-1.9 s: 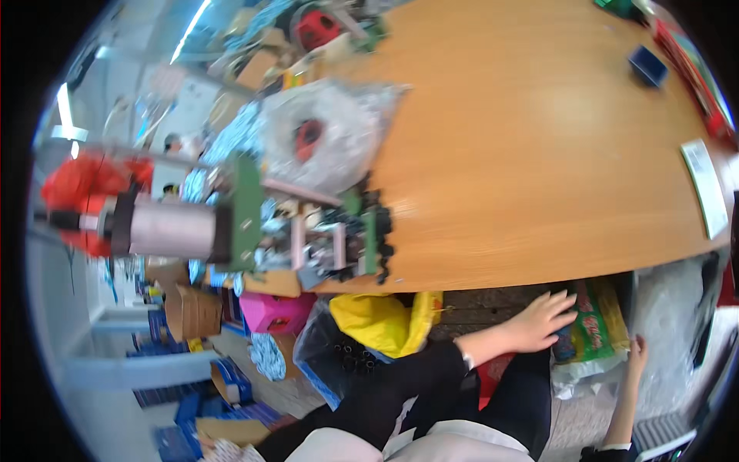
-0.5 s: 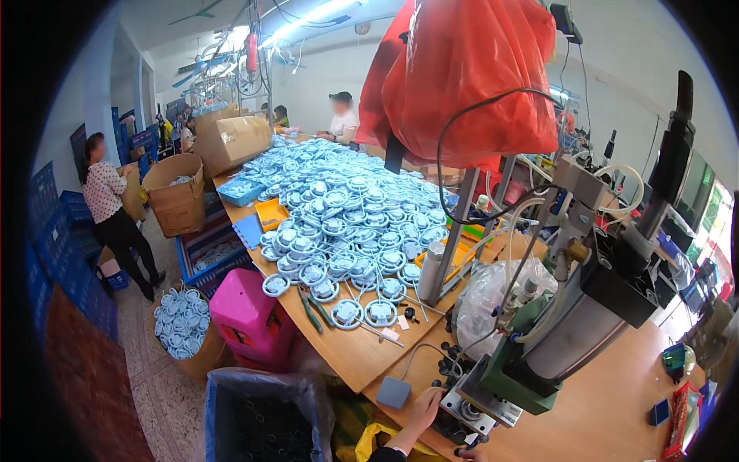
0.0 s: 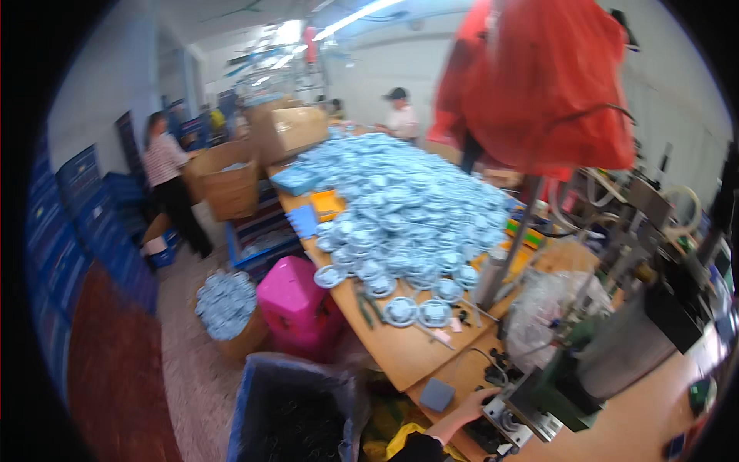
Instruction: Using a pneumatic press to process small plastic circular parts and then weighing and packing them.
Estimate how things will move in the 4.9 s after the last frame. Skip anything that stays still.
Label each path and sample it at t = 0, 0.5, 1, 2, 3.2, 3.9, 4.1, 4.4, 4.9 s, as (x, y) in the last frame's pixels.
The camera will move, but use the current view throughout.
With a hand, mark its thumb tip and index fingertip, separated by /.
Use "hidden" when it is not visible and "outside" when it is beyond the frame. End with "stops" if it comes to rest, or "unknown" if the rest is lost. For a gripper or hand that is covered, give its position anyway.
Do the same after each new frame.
handful of black plastic discs: hidden hidden hidden hidden hidden (504, 424) (501, 427) (499, 432) outside
left hand: (496, 406)/(500, 390) (506, 405)/(508, 400) (503, 402)/(510, 397) (504, 403)/(509, 397) (494, 411)/(499, 405) (493, 417)/(498, 410) (491, 424)/(497, 413) (488, 430)/(495, 419) outside
right hand: outside outside outside (490, 440)/(510, 426) (489, 433)/(505, 416) (498, 430)/(504, 421) (496, 430)/(502, 424) (493, 441)/(499, 434) outside

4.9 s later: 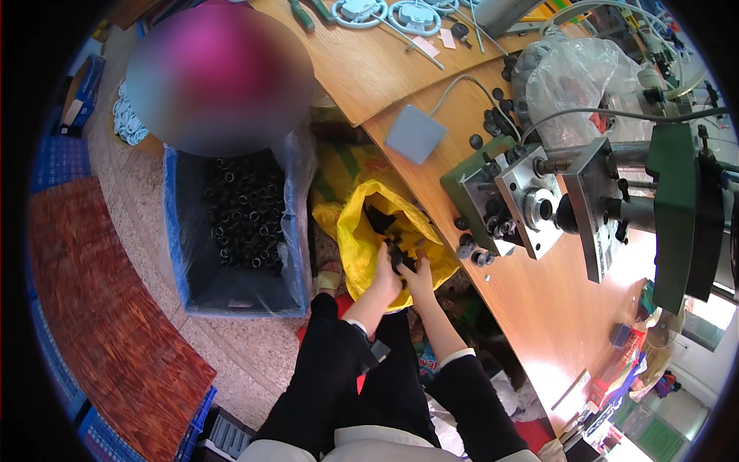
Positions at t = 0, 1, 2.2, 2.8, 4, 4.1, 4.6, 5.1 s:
yellow woven sack: (379, 237) (407, 240) (422, 249) (418, 245) (391, 249) (388, 245) (386, 245) (394, 255)
left hand: (385, 244)/(401, 242) (379, 198)/(370, 171) (394, 226)/(382, 177) (397, 230)/(385, 181) (375, 221)/(382, 175) (373, 219)/(382, 174) (372, 222)/(380, 175) (373, 226)/(377, 177)
right hand: (400, 267)/(419, 247) (434, 284)/(432, 277) (467, 283)/(477, 268) (411, 269)/(423, 249) (463, 255)/(479, 244) (447, 257)/(463, 248) (464, 269)/(483, 265) (514, 238)/(531, 235)

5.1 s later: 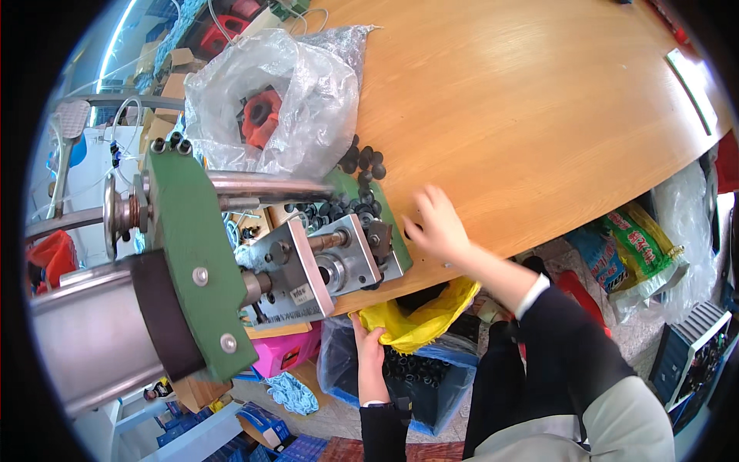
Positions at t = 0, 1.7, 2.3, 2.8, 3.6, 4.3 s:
yellow woven sack: (421, 315) (402, 319) (408, 322) (400, 325) (418, 318) (417, 310)
black plastic disc: hidden (448, 254) (400, 294) hidden hidden hidden
right hand: (410, 222)/(411, 197) (410, 321)/(410, 314) (432, 304)/(415, 291) (410, 309)/(402, 306) (386, 184)/(370, 174) (426, 334)/(404, 319)

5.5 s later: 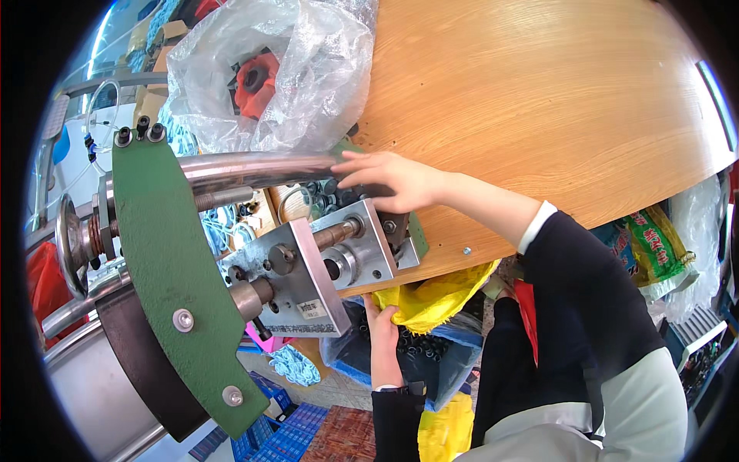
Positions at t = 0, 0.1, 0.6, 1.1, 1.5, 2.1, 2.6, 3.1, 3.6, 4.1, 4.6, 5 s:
yellow woven sack: (433, 296) (432, 297) (435, 297) (430, 300) (428, 301) (424, 300) (427, 303) (422, 295) (423, 297) (405, 303) (406, 305) (398, 310)
handful of black plastic discs: (364, 192) (363, 193) (361, 196) (384, 169) (453, 229) (420, 281) hidden hidden hidden hidden hidden hidden
right hand: (372, 208)/(344, 188) (375, 221)/(338, 205) (368, 213)/(348, 193) (386, 180)/(380, 162) (454, 235)/(453, 216) (418, 284)/(426, 263) (378, 268)/(367, 250) (421, 319)/(405, 309) (380, 263)/(372, 249) (424, 299)/(413, 298) (372, 255)/(367, 239) (408, 292)/(395, 290)

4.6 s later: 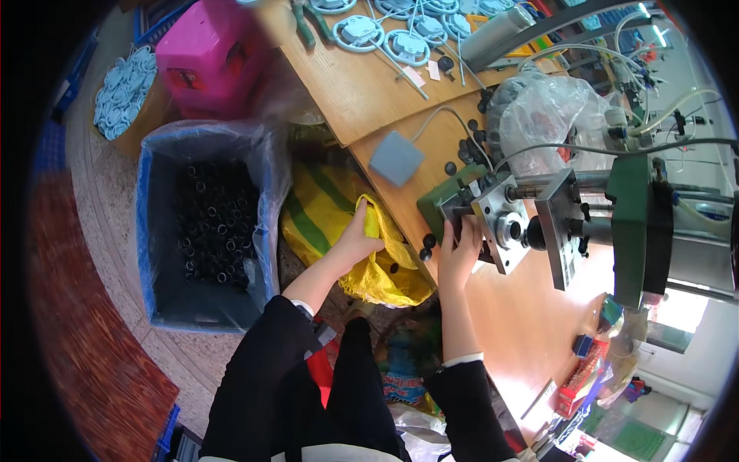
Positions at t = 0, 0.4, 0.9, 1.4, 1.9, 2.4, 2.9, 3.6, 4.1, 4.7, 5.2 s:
right hand: (450, 225)/(461, 218) (426, 265)/(428, 254) (468, 209)/(470, 185) (470, 206)/(475, 200) (473, 203)/(479, 196) (477, 205)/(480, 204) (474, 210)/(477, 199) (420, 266)/(424, 260) (471, 226)/(472, 224) (420, 262)/(434, 247) (445, 252)/(448, 245)

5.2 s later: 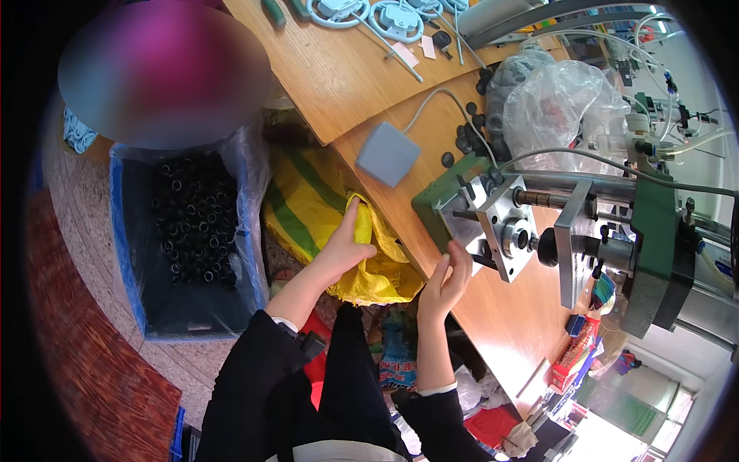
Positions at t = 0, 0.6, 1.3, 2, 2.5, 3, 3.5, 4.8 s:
yellow woven sack: (364, 252) (358, 253) (354, 251) (338, 231) (351, 249) (354, 252) (360, 259) (351, 249)
left hand: (371, 251)/(356, 200) (358, 255)/(344, 204) (360, 256)/(346, 207) (364, 249)/(363, 205) (365, 249)/(368, 219) (354, 247)/(358, 221) (351, 257)/(348, 229) (358, 245)/(364, 220)
right hand: (441, 256)/(444, 248) (435, 141)/(448, 137) (457, 88)/(468, 92) (497, 92)/(505, 88) (506, 89)/(509, 86) (517, 84)/(523, 84) (519, 70)/(521, 64) (494, 81)/(505, 77)

